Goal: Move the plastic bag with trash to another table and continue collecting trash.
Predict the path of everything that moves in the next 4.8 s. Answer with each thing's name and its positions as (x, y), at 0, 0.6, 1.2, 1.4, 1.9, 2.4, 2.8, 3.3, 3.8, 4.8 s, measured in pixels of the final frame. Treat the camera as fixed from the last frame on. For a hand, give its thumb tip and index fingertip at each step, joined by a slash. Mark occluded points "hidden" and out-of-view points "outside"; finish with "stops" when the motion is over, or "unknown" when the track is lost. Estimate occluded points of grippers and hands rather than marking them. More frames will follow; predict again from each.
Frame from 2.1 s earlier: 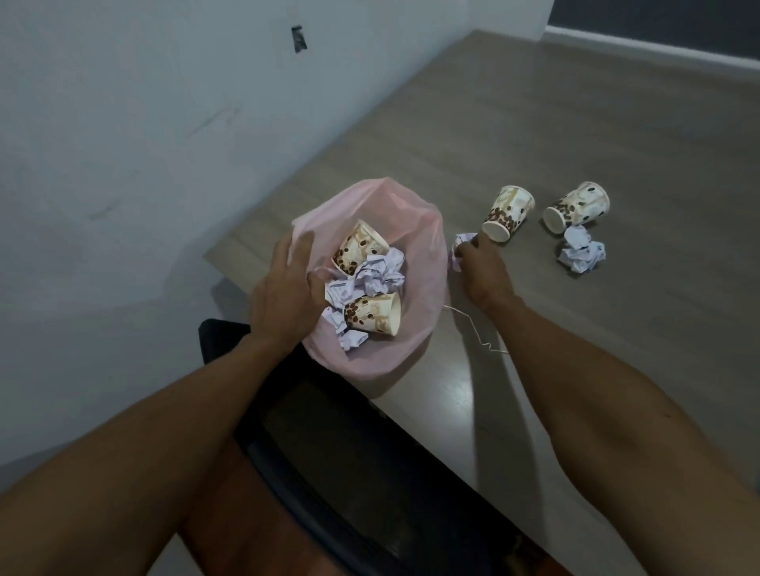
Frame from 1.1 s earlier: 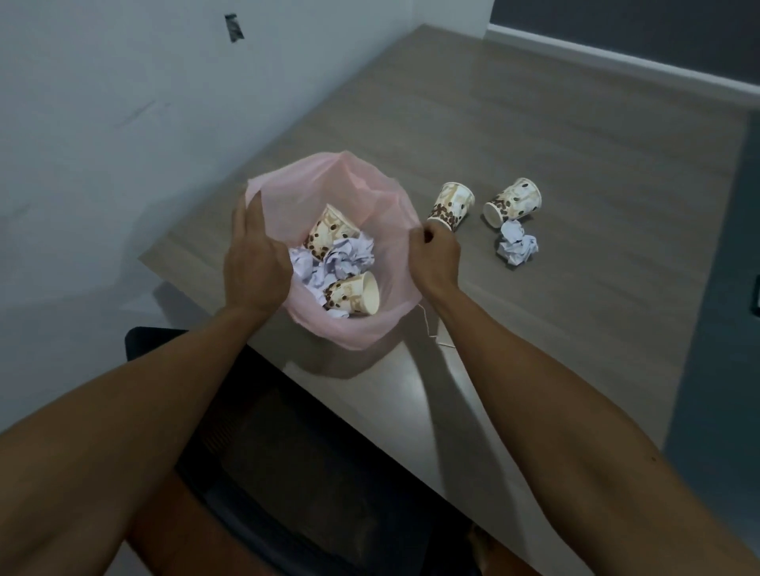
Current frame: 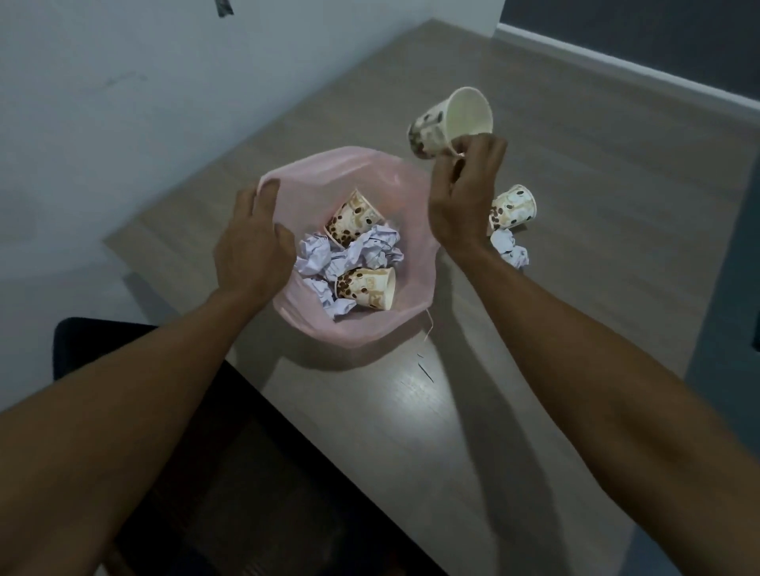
pink plastic trash bag: (350, 246) (368, 246) (361, 247) (359, 249) (363, 248) (367, 244) (365, 244) (355, 241) (349, 249) (654, 371)
patterned paper cup: (450, 123) (345, 292) (345, 292) (345, 292) (345, 292) (345, 292) (345, 292) (345, 292) (345, 295) (608, 436)
crumpled paper ball: (509, 249) (509, 249) (409, 212) (372, 185) (333, 233) (333, 233) (333, 233) hidden hidden hidden
patterned paper cup: (512, 209) (512, 209) (512, 209) (512, 209) (512, 209) (502, 211) (483, 150) (321, 211) (320, 208) (605, 315)
left hand: (280, 225)/(272, 180) (310, 219)/(300, 174) (295, 233)/(293, 185) (290, 226)/(288, 185) (290, 205)/(296, 169) (309, 197)/(308, 160) (295, 196)/(294, 147) (273, 191)/(278, 139) (258, 214)/(262, 155) (527, 310)/(553, 231)
right hand: (453, 157)/(456, 154) (480, 221)/(490, 203) (398, 233)/(427, 212) (363, 205)/(390, 192) (387, 205)/(379, 208) (516, 204)/(549, 202) (497, 176)/(494, 187) (337, 232)/(341, 234) (422, 234)/(428, 248) outside

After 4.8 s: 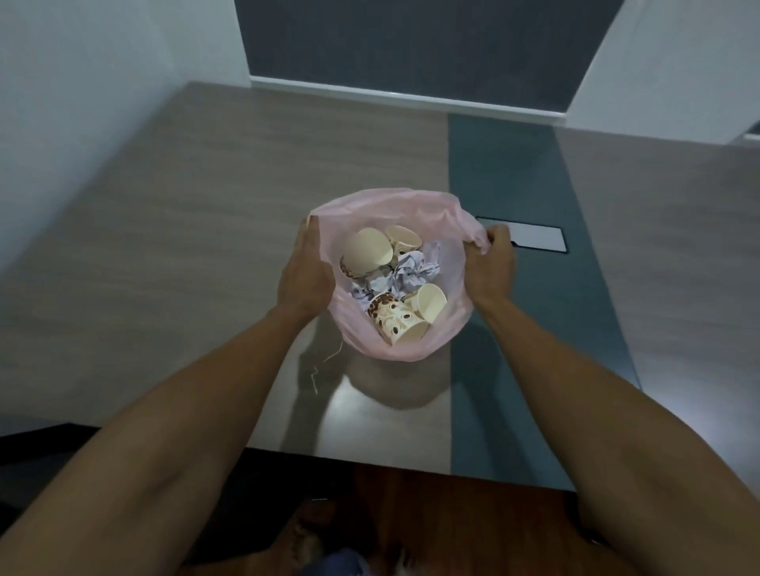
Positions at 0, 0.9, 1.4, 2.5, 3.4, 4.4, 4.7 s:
pink plastic trash bag: (397, 271) (417, 320) stops
patterned paper cup: (397, 318) (413, 351) (422, 364) stops
patterned paper cup: (366, 253) (390, 285) stops
black mesh office chair: (226, 499) (226, 499) (226, 499) outside outside (117, 555) (117, 555)
left hand: (318, 268)/(310, 217) (341, 348)/(353, 275) (343, 340)/(328, 319) (58, 536)/(39, 531) outside outside outside
right hand: (472, 241)/(480, 245) (511, 291)/(513, 304) (456, 294)/(457, 276) (306, 504)/(306, 495) outside outside (225, 547)/(213, 524)

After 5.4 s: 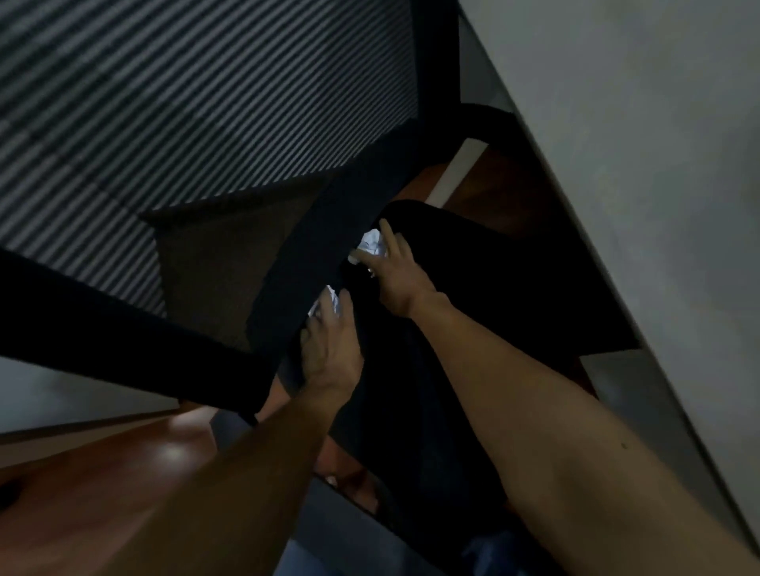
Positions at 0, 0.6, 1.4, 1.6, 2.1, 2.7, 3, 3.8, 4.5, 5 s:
black mesh office chair: (309, 249) (309, 249) (309, 249) (309, 249) (309, 249) (309, 249) (309, 249) (261, 205) (281, 217) (389, 276)
crumpled paper ball: (325, 303) (374, 273) hidden hidden hidden hidden hidden hidden hidden hidden
crumpled paper ball: (370, 246) (452, 273) hidden hidden hidden hidden hidden hidden hidden hidden
left hand: (347, 339)/(342, 294) (371, 306)/(369, 245) unknown
right hand: (392, 289)/(354, 252) (468, 314)/(484, 228) unknown

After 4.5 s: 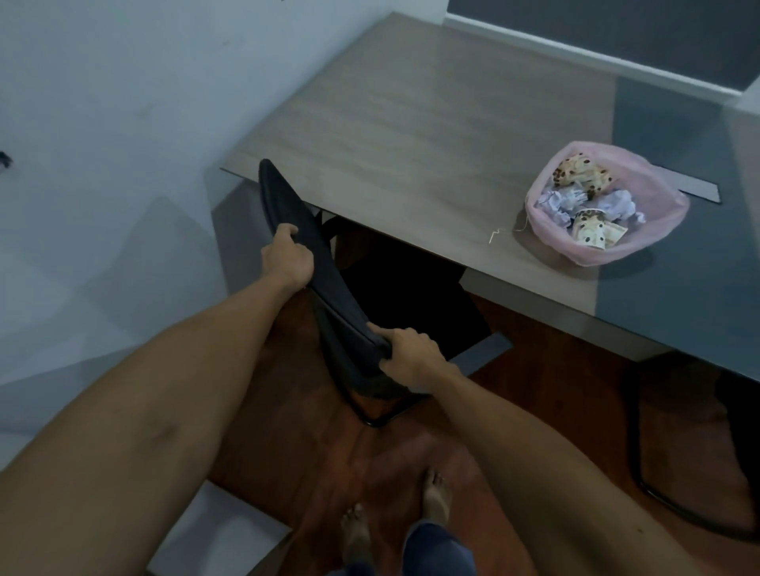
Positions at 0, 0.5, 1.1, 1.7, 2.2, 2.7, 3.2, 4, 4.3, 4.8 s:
pink plastic trash bag: (601, 202) (601, 202) (601, 202) (601, 202) (601, 202) (601, 202) (595, 194) (527, 45) (342, 48) outside
patterned paper cup: (589, 230) (589, 230) (589, 230) (589, 230) (589, 230) (589, 230) (586, 226) (518, 103) (354, 146) outside
patterned paper cup: (572, 170) (572, 170) (572, 170) (572, 170) (572, 170) (572, 170) (583, 164) (496, 15) (284, 7) outside
black mesh office chair: (350, 303) (386, 293) (405, 272) (410, 262) stops
left hand: (295, 246)/(294, 230) (359, 239)/(354, 237) (386, 214)/(364, 213) (449, 210)/(431, 215) (548, 199)/(539, 186) (559, 205)/(548, 187) (567, 199)/(548, 164) (464, 77)/outside (253, 121)/outside unknown
right hand: (386, 358)/(368, 319) (468, 317)/(466, 310) (492, 281)/(495, 276) (541, 272)/(545, 270) (661, 235)/(665, 221) (661, 207)/(653, 195) (657, 186)/(658, 161) (617, 10)/outside outside (11, 375)/outside

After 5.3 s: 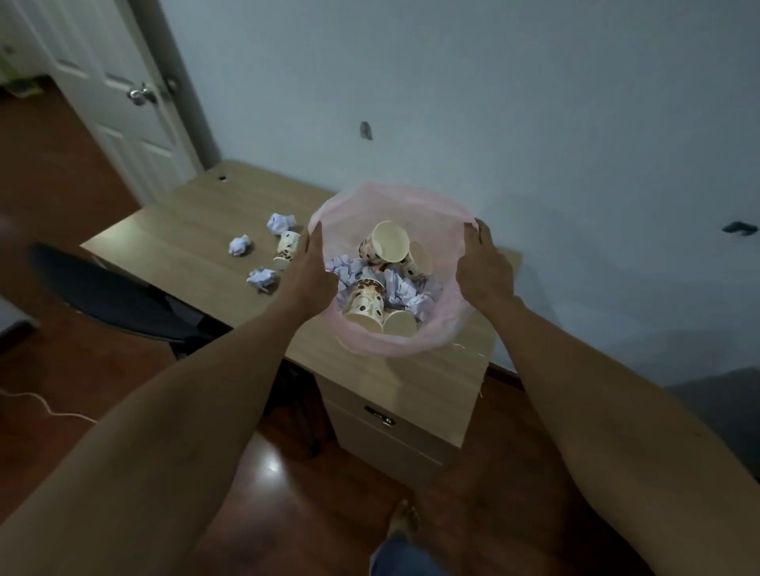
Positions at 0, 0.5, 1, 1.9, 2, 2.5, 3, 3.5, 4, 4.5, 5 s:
pink plastic trash bag: (392, 268) (366, 241) (365, 223) (357, 231) (355, 229) (351, 224) (348, 227) stops
patterned paper cup: (365, 304) (347, 265) (332, 232) (305, 232) stops
patterned paper cup: (385, 243) (363, 227) (373, 210) (379, 218) stops
patterned paper cup: (286, 248) (286, 248) (286, 248) (294, 216) (313, 209) (389, 225) (377, 224) stops
crumpled paper ball: (262, 279) (262, 279) (262, 279) (262, 279) (262, 279) (262, 279) (262, 279) (271, 266) (334, 214) hidden hidden
crumpled paper ball: (280, 223) (280, 223) (280, 223) (280, 223) (280, 223) (280, 223) (280, 223) (280, 223) (280, 223) (292, 212) (306, 198)
left hand: (325, 277)/(320, 219) (314, 249)/(309, 209) (323, 226)/(319, 194) (299, 219)/(285, 196) (313, 216)/(302, 189) (379, 236)/(381, 220) (313, 236)/(314, 227) (275, 276)/(278, 263) (338, 223)/(339, 215) (286, 221)/(290, 207) (299, 205)/(298, 192)
right hand: (476, 261)/(470, 228) (429, 230)/(424, 208) (418, 221)/(419, 198) (397, 229)/(404, 207) (394, 223)/(401, 203) (402, 216)/(403, 198) (382, 220)/(390, 201) (374, 227)/(381, 206) (381, 224)/(386, 205) (380, 220)/(387, 197) (382, 221)/(390, 198)

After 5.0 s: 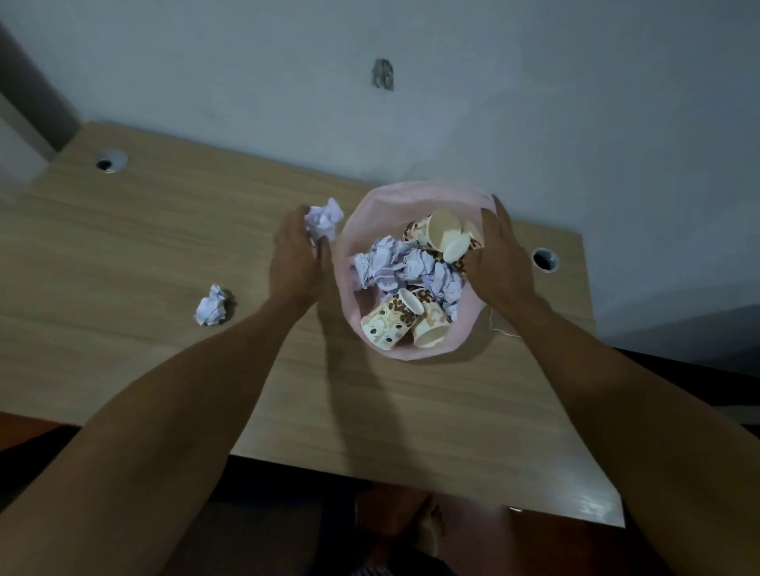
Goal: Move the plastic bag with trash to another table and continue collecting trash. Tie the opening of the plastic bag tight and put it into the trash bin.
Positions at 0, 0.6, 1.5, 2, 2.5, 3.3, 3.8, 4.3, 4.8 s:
pink plastic trash bag: (416, 268) (414, 272) (414, 273) (422, 274) (422, 276) (477, 260) (466, 225) (461, 217) (449, 212)
patterned paper cup: (460, 246) (460, 246) (460, 246) (460, 246) (475, 262) hidden hidden hidden hidden
crumpled paper ball: (323, 220) (395, 270) hidden hidden hidden hidden hidden hidden hidden
crumpled paper ball: (213, 306) (213, 306) (333, 244) (447, 253) hidden hidden hidden hidden hidden
left hand: (321, 239)/(313, 214) (402, 283)/(392, 255) (344, 261)/(335, 237) (451, 262)/(439, 232) (357, 278)/(337, 273) (363, 145)/(372, 147) (324, 122)/(321, 113) (324, 126)/(328, 122) (304, 97)/(300, 88)
right hand: (478, 255)/(480, 214) (480, 263)/(479, 222) (470, 267)/(476, 223) (502, 265)/(501, 202) (507, 264)/(501, 224) (627, 191)/(612, 148) (662, 221)/(661, 219) (659, 187)/(655, 180) (633, 189)/(626, 184)

